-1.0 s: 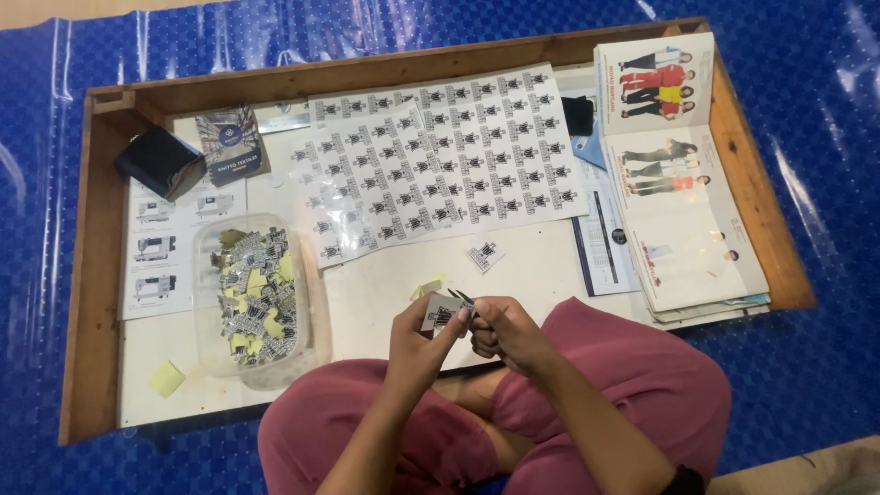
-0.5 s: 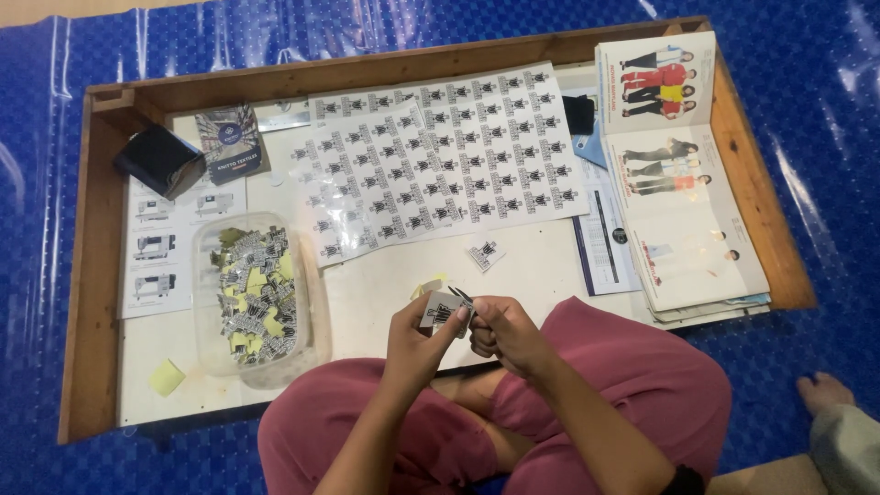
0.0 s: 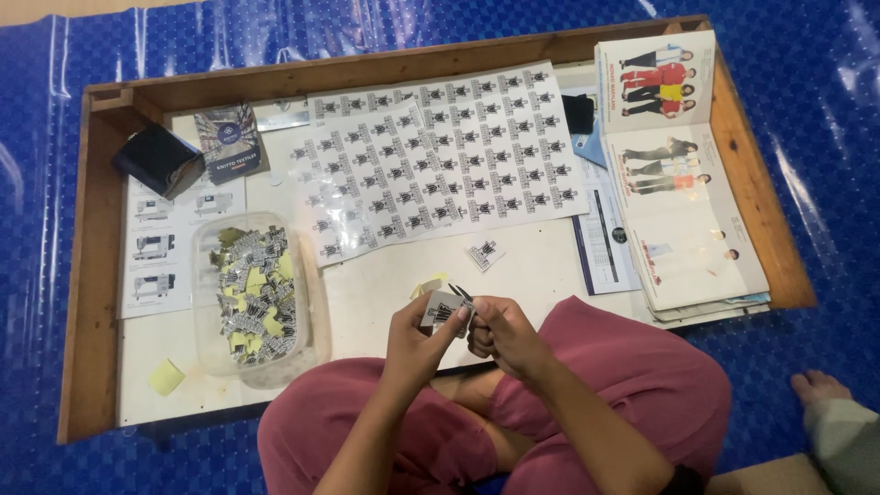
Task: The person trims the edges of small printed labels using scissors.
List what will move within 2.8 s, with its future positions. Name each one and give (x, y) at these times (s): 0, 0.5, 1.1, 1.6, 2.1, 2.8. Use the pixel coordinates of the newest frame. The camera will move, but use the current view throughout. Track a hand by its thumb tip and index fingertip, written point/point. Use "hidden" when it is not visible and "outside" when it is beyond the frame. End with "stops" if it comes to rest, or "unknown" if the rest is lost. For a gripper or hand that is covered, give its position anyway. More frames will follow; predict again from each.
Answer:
small printed label: (443, 309) (443, 306) (451, 302) (462, 297) (456, 314) (462, 380)
small black thread-snip scissors: (466, 300) (467, 296) (473, 289) (485, 286) (480, 305) (488, 352)
left hand: (467, 310)/(460, 316) (467, 308)/(461, 313) (480, 307)/(473, 310) (491, 306)/(480, 309) (486, 324)/(473, 327) (496, 386)/(485, 392)
right hand: (473, 296)/(489, 325) (475, 292)/(487, 322) (484, 288)/(489, 319) (494, 279)/(496, 314) (491, 301)/(492, 337) (500, 353)/(503, 385)

